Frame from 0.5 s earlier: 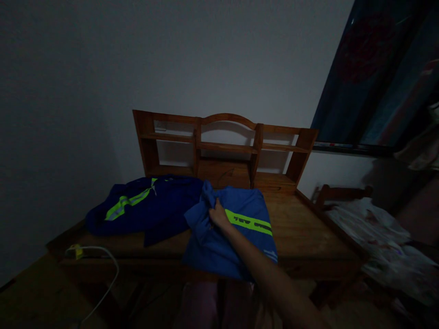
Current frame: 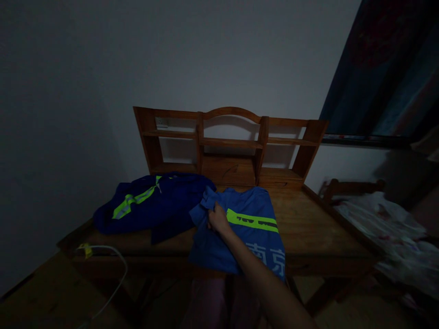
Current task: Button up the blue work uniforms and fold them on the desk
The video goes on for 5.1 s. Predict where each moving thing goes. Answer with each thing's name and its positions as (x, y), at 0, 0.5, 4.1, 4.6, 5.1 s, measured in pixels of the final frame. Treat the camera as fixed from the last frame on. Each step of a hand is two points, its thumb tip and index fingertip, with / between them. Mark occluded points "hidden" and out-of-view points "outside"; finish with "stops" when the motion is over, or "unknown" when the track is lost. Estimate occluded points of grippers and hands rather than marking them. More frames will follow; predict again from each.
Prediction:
light blue work shirt: (240, 230) (236, 230) (236, 230) (317, 216) (325, 211)
right hand: (210, 210)/(213, 203) (232, 233)/(235, 207) unknown

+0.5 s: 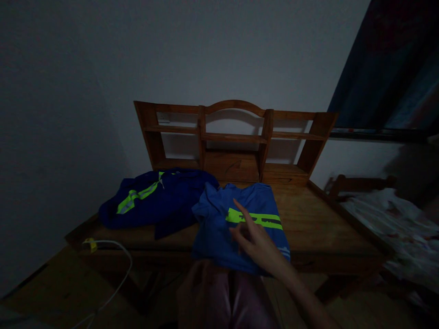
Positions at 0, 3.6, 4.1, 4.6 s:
light blue work shirt: (240, 227) (240, 227) (325, 213) (334, 208)
left hand: (218, 270)/(218, 264) (299, 230)/(295, 239) (284, 208)/(278, 197) (304, 205)/(295, 195)

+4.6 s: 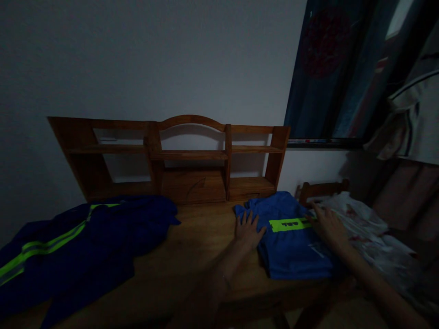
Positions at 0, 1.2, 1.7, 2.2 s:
light blue work shirt: (289, 236) (273, 243) stops
dark blue work jacket with reflective stripes: (86, 247) (70, 252) (73, 252) (78, 252)
left hand: (266, 228)/(259, 216) (148, 215)/(149, 212) (151, 215)/(147, 217) (146, 215)/(147, 217)
right hand: (309, 216)/(314, 203) (286, 269)/(278, 253) unknown

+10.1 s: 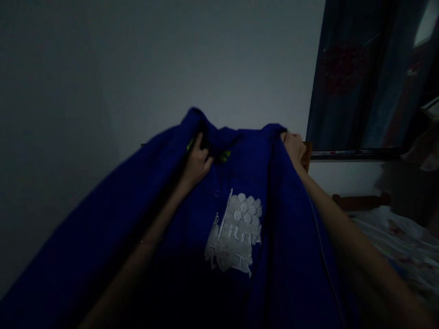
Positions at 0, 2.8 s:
dark blue work jacket with reflective stripes: (223, 233) (230, 258)
left hand: (216, 155)/(215, 145) (241, 220)/(245, 208)
right hand: (283, 141)/(284, 143) (291, 286)/(298, 286)

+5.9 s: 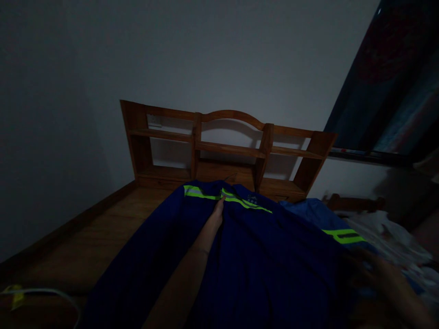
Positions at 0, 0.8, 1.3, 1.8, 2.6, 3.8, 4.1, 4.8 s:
dark blue work jacket with reflective stripes: (219, 256) (225, 254) (220, 241) (221, 245) (219, 246) (221, 248) stops
left hand: (228, 193)/(231, 194) (232, 200)/(229, 200) (209, 200)/(212, 196) (214, 205)/(218, 198) (214, 208)/(216, 208) (222, 198)/(223, 196) (227, 201)/(229, 201) (230, 201)/(231, 200)
right hand: (349, 248)/(349, 250) (242, 214)/(240, 212) (238, 204)/(242, 188) (239, 205)/(238, 198) (233, 214)/(228, 203) (236, 202)/(231, 199) (236, 201)/(231, 198) (236, 201)/(234, 201)

